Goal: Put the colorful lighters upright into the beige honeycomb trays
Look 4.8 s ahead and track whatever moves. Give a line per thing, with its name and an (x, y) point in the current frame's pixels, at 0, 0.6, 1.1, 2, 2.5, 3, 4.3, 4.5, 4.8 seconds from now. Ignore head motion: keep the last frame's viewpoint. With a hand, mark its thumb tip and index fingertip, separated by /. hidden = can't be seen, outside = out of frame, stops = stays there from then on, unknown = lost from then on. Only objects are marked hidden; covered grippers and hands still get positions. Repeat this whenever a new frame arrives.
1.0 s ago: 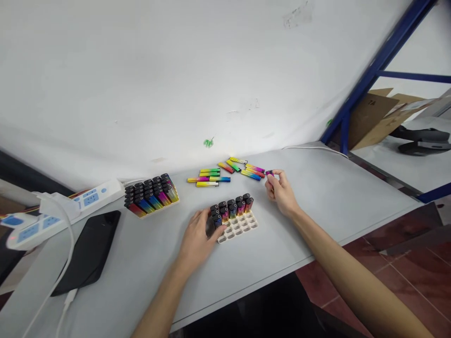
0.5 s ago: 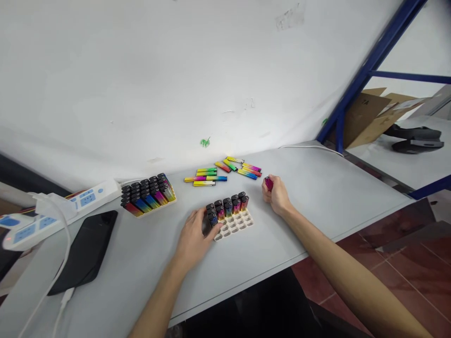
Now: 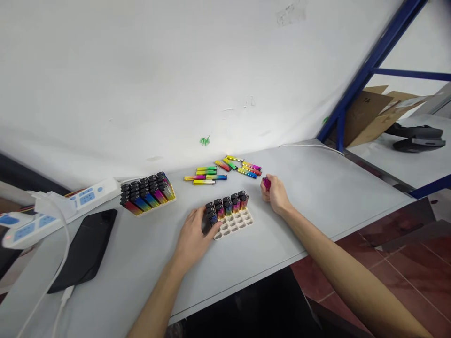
magenta and yellow lighter: (266, 184) (261, 188) (221, 216) stops
blue and yellow lighter: (247, 173) (247, 173) (247, 173) (250, 174) (253, 176) (260, 176) (263, 179) (264, 182) (247, 203)
right hand: (267, 174)/(268, 190) (262, 188)/(262, 187) (223, 221)/(220, 214) (256, 180)/(257, 177) (258, 181)/(259, 180) (259, 170)/(259, 178) (263, 169)/(256, 182) (260, 176)/(261, 181) (247, 206)/(248, 195)

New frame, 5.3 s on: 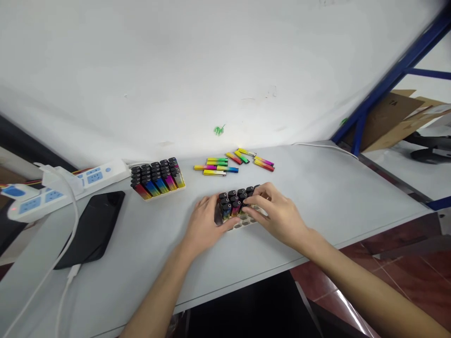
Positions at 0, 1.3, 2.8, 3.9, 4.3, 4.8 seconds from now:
red and yellow lighter: (264, 165) (277, 176) (275, 178) (277, 192) (257, 203) (253, 204)
left hand: (234, 214)/(225, 197) (216, 181)/(222, 178) (218, 182)/(222, 178) (220, 183)/(225, 182) stops
right hand: (249, 207)/(247, 205) (280, 158)/(271, 168) (272, 169)/(275, 185) (279, 196)/(283, 185) (258, 209)/(256, 199) (267, 178)/(266, 183)

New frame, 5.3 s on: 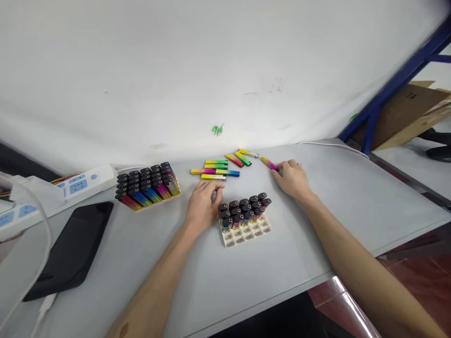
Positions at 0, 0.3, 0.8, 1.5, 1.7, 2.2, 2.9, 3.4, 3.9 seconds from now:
magenta and yellow lighter: (271, 164) (280, 166) (275, 177) (272, 173) (273, 171) (274, 179) (273, 180) (272, 181) (268, 182)
right hand: (274, 171)/(277, 168) (282, 161)/(284, 163) (275, 162)/(275, 185) (272, 163)/(266, 177) (265, 166)/(270, 172) (273, 168)/(277, 187) (272, 165)/(275, 188) (271, 169)/(274, 188) (269, 166)/(269, 191)

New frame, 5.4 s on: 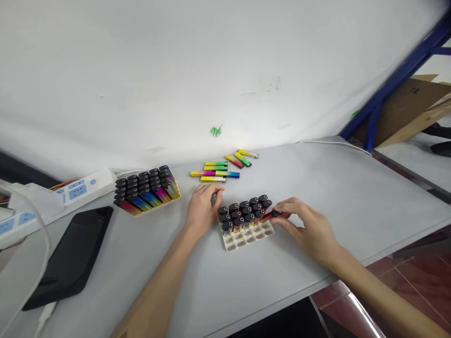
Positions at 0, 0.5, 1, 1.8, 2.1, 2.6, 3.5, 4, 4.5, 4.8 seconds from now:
blue and yellow lighter: (228, 175) (228, 175) (241, 174) (262, 173) (261, 178) (261, 178) (297, 178) (234, 238) (230, 237) (230, 237)
yellow and white lighter: (213, 179) (213, 179) (213, 179) (213, 179) (213, 179) (213, 179) (213, 193) (215, 188) stops
left hand: (219, 193)/(225, 193) (218, 193)/(225, 193) (218, 193)/(225, 193) (219, 193)/(225, 193) (219, 194)/(225, 193) (219, 193)/(225, 192) (221, 196)/(219, 194) (221, 190)/(221, 188) (218, 192)/(224, 179) (218, 190)/(220, 177)
right hand: (274, 219)/(276, 213) (263, 177)/(258, 179) (250, 175)/(252, 172) (256, 167)/(255, 177) (259, 166)/(264, 188) (259, 165)/(265, 187) (298, 177)/(301, 167) (237, 245)/(236, 237) (238, 196)/(236, 194) (224, 190)/(221, 187)

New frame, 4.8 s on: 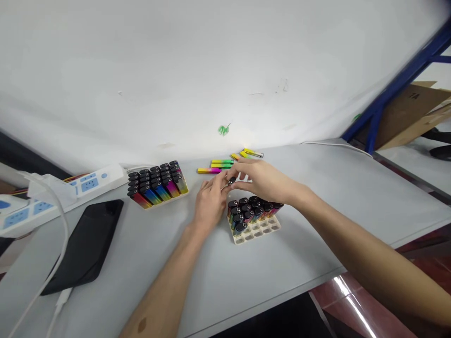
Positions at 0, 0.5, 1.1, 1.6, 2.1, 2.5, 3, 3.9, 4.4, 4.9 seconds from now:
yellow and white lighter: (227, 184) (273, 173) (276, 173) (274, 175) (270, 174) (267, 174) (266, 171) (252, 224) stops
left hand: (226, 185)/(229, 173) (229, 193)/(231, 190) stops
right hand: (234, 184)/(231, 181) (270, 157)/(265, 163) (273, 164)/(278, 181) (271, 165)/(277, 183) (267, 162)/(260, 171) (267, 163)/(256, 172) (266, 165)/(268, 168) (256, 230)/(257, 227) (259, 231)/(259, 231) (257, 234)/(258, 233)

